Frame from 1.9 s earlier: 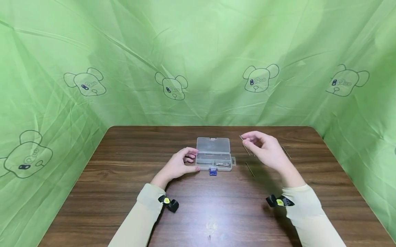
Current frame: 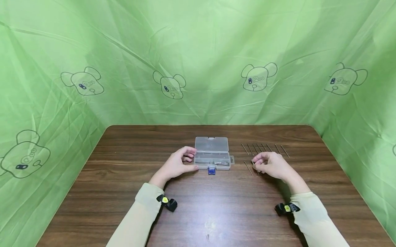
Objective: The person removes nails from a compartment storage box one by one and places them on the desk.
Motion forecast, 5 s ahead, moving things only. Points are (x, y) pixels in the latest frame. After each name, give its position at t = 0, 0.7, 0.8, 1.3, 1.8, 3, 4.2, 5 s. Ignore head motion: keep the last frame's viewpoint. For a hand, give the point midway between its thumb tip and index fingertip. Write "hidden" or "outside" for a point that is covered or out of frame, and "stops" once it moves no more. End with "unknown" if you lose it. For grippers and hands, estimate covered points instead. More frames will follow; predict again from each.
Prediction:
right hand: (254, 166) (253, 168) (253, 168) (254, 169) (253, 164) (207, 159) (199, 165) (199, 167)

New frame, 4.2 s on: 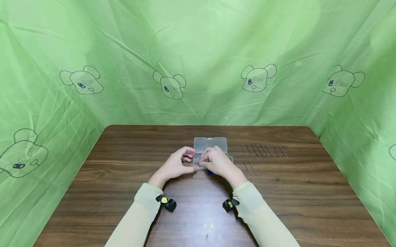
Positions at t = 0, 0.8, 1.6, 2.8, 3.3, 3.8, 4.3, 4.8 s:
thin metal nail: hidden hidden hidden (201, 152) (211, 140) (223, 139) (248, 146) (263, 156)
right hand: (198, 165) (199, 167) (198, 166) (205, 151) (213, 143) (227, 142) (251, 148) (264, 158)

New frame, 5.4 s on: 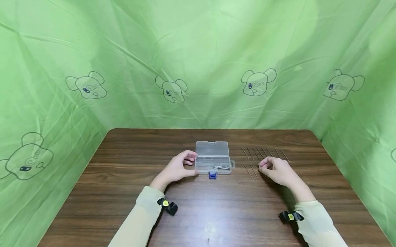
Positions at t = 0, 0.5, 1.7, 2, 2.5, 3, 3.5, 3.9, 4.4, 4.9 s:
right hand: (260, 169) (259, 168) (258, 170) (258, 170) (259, 169) (257, 166) (247, 165) (233, 159) (223, 160) (221, 164)

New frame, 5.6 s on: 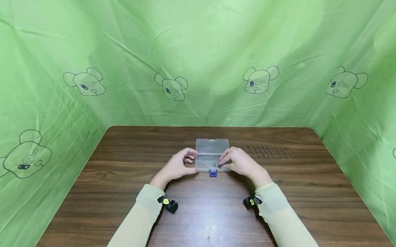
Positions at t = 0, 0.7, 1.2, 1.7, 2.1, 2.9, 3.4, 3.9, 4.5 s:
thin metal nail: hidden hidden (219, 163) (217, 159) (217, 156) (227, 150) (247, 154) (265, 158) (265, 167)
right hand: (219, 168) (220, 167) (221, 163) (221, 161) (222, 159) (227, 152) (248, 156) (266, 160) (267, 169)

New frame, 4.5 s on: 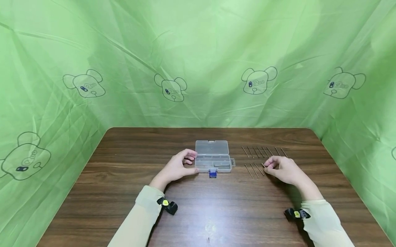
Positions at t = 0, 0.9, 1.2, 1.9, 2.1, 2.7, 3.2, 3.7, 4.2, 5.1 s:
right hand: (266, 169) (264, 170) (264, 170) (265, 169) (264, 167) (254, 160) (235, 155) (225, 159) (221, 164) (219, 168)

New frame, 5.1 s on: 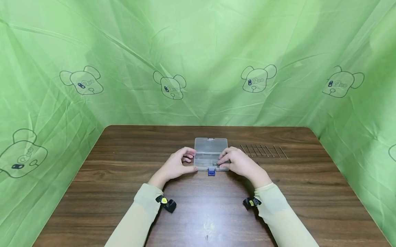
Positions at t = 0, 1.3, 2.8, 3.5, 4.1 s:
thin metal nail: hidden hidden (214, 160) (216, 153) (226, 149)
right hand: (218, 167) (219, 168) (218, 162) (221, 157) (228, 153)

